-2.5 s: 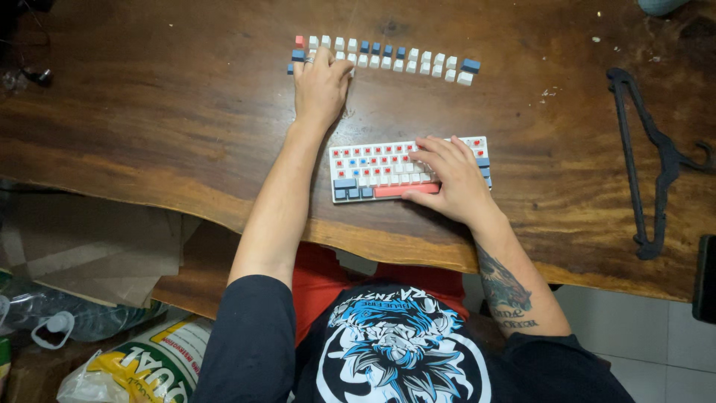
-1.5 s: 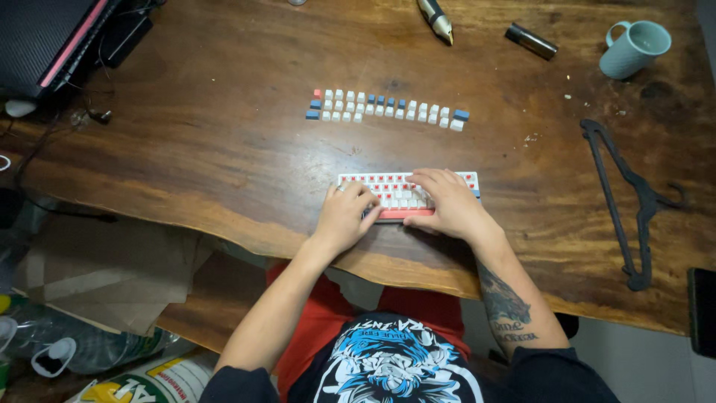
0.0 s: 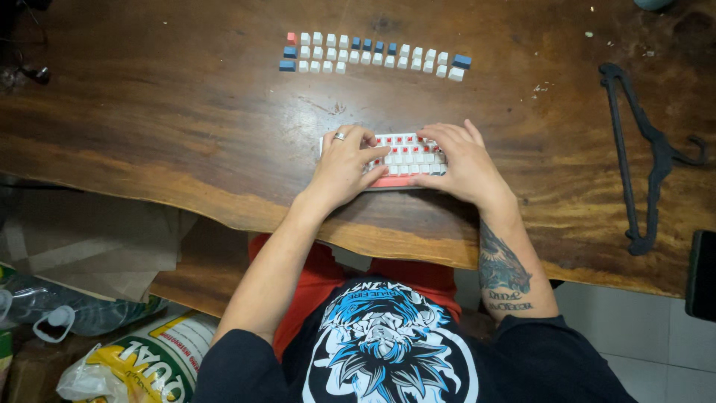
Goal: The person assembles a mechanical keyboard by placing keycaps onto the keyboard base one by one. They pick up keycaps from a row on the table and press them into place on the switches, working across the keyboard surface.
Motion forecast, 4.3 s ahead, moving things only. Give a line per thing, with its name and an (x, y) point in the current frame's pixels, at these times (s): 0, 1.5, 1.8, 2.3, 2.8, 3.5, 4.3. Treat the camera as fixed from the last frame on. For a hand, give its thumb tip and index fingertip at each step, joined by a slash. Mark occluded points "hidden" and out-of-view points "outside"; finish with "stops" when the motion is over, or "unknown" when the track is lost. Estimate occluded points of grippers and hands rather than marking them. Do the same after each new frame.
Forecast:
white keycap: hidden (375, 159) (376, 158) (362, 84) (359, 71) (348, 58) (348, 58)
left hand: (384, 172)/(386, 155) (382, 172)/(384, 157) (383, 170)/(385, 157) (363, 91)/(361, 81) (355, 73)/(358, 70) (353, 158)/(341, 121) (341, 178)/(323, 132)
right hand: (413, 184)/(421, 136) (412, 184)/(418, 136) (414, 184)/(418, 136) (390, 191)/(395, 141) (393, 186)/(395, 140) (398, 176)/(401, 140) (399, 171)/(392, 148)

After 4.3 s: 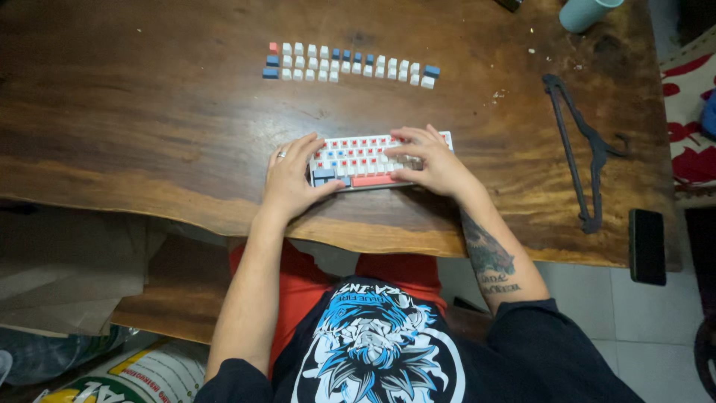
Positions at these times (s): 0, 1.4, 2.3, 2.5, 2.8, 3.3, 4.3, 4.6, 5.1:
left hand: (340, 186)/(321, 142) (342, 186)/(324, 141) (343, 184)/(323, 140) (342, 189)/(323, 138) (342, 190)/(322, 136) (343, 189)/(323, 137) (343, 187)/(323, 137) (357, 176)/(345, 144) (383, 174)/(375, 154)
right hand: (395, 177)/(387, 156) (394, 162)/(392, 158) (388, 163)/(392, 158) (389, 160)/(392, 156) (390, 142)/(387, 148) (388, 160)/(390, 152) (400, 145)/(395, 140) (428, 126)/(426, 123) (425, 136)/(422, 133)

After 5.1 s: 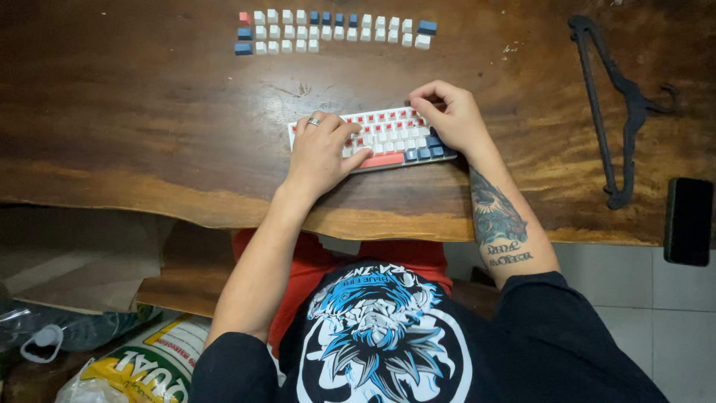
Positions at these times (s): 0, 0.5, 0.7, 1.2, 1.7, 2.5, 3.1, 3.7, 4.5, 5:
white keycap: hidden hidden hidden hidden hidden hidden hidden (368, 141) (326, 52) (327, 50)
left hand: (366, 154)/(356, 131) (369, 157)/(359, 134) (370, 155)/(357, 133) (364, 149)/(361, 137) (367, 147)/(362, 138) (369, 148)/(367, 135) (369, 152)/(366, 134) (368, 148)/(364, 139) (320, 53)/(315, 52) (318, 50)/(316, 46)
right hand: (416, 103)/(414, 100) (410, 108)/(410, 106) (410, 108)/(410, 106) (456, 75)/(435, 86) (476, 66)/(439, 83) (441, 84)/(418, 98) (412, 125)/(407, 113) (379, 141)/(374, 124) stops

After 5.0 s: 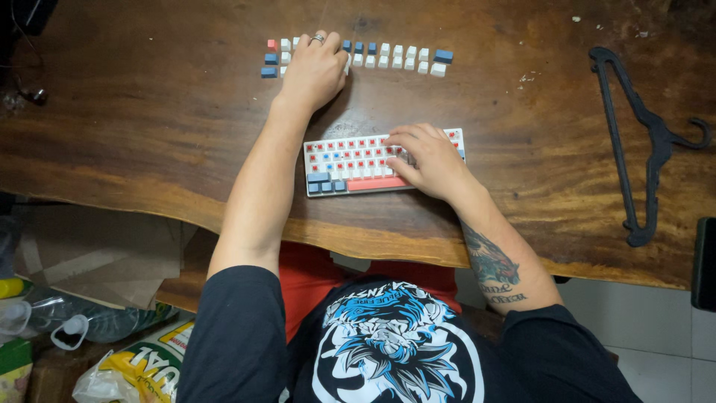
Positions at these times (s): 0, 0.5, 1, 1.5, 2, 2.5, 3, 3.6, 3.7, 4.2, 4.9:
white mechanical keyboard: (385, 162) (384, 163) (383, 160) (384, 161) (378, 159) (372, 158) (372, 156) (374, 156) stops
white keycap: (347, 69) (345, 71) (344, 70) (346, 72) (336, 56) stops
left hand: (339, 69)/(337, 65) (339, 78)/(338, 69) (341, 84)/(341, 70) (342, 87)/(341, 75) (347, 102)/(344, 79) (336, 193)/(318, 144) (337, 191)/(317, 142) stops
right hand: (391, 163)/(389, 145) (395, 159)/(394, 141) (395, 157)/(393, 140) (395, 157)/(394, 141) (409, 146)/(404, 135) (407, 148)/(407, 138) (413, 148)/(409, 143) (394, 160)/(391, 148) (396, 162)/(392, 149) (392, 147)/(397, 140) (393, 145)/(402, 139)

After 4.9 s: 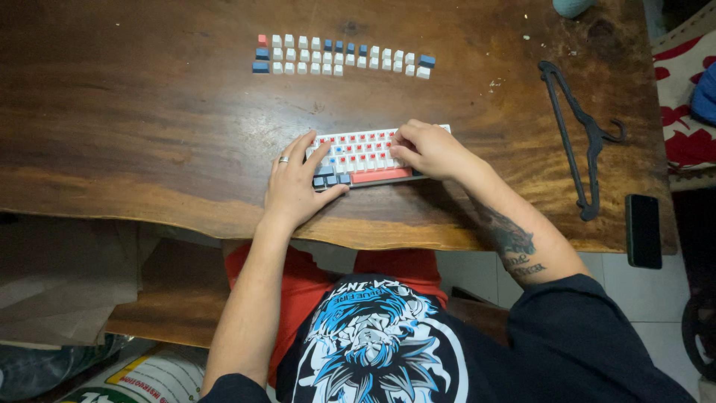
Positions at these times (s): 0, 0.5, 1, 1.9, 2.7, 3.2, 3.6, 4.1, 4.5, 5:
white keycap: hidden hidden hidden hidden hidden hidden (390, 159) (383, 168) (387, 142) (349, 86)
left hand: (343, 190)/(327, 145) (344, 191)/(328, 146) (343, 190)/(327, 145) (345, 191)/(329, 144) (346, 190)/(328, 143) (358, 181)/(341, 137) (392, 173)/(389, 145) (389, 173)/(380, 163) (382, 152)/(378, 140) (340, 90)/(340, 85)
right hand: (395, 152)/(400, 147) (393, 156)/(399, 148) (398, 162)/(398, 147) (413, 157)/(405, 133) (400, 167)/(395, 146) (402, 159)/(399, 142) (409, 170)/(405, 142) (413, 171)/(415, 140) (396, 181)/(399, 137) (378, 162)/(380, 129)

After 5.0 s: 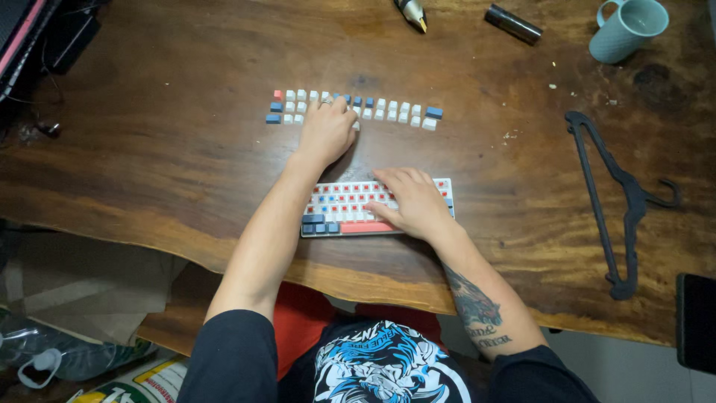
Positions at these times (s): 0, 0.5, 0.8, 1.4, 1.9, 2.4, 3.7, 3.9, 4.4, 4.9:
white mechanical keyboard: (377, 208) (376, 207) (376, 207) (376, 208) (376, 206) (374, 205) (374, 202) (374, 199) (369, 189) (370, 189)
left hand: (350, 127)/(350, 122) (350, 119)/(348, 121) (349, 118)/(348, 122) (334, 160)/(327, 144) (370, 149)/(350, 113) (366, 143)/(351, 118) (333, 238)/(313, 175) (334, 234)/(307, 172) (331, 227)/(299, 174) (333, 227)/(303, 175)
right hand: (370, 207)/(377, 173) (370, 207)/(376, 172) (368, 207)/(375, 173) (371, 207)/(376, 174) (370, 207)/(374, 177) (371, 205)/(374, 175) (414, 238)/(420, 173) (419, 229)/(429, 167) (410, 211)/(425, 157) (400, 194)/(397, 180)

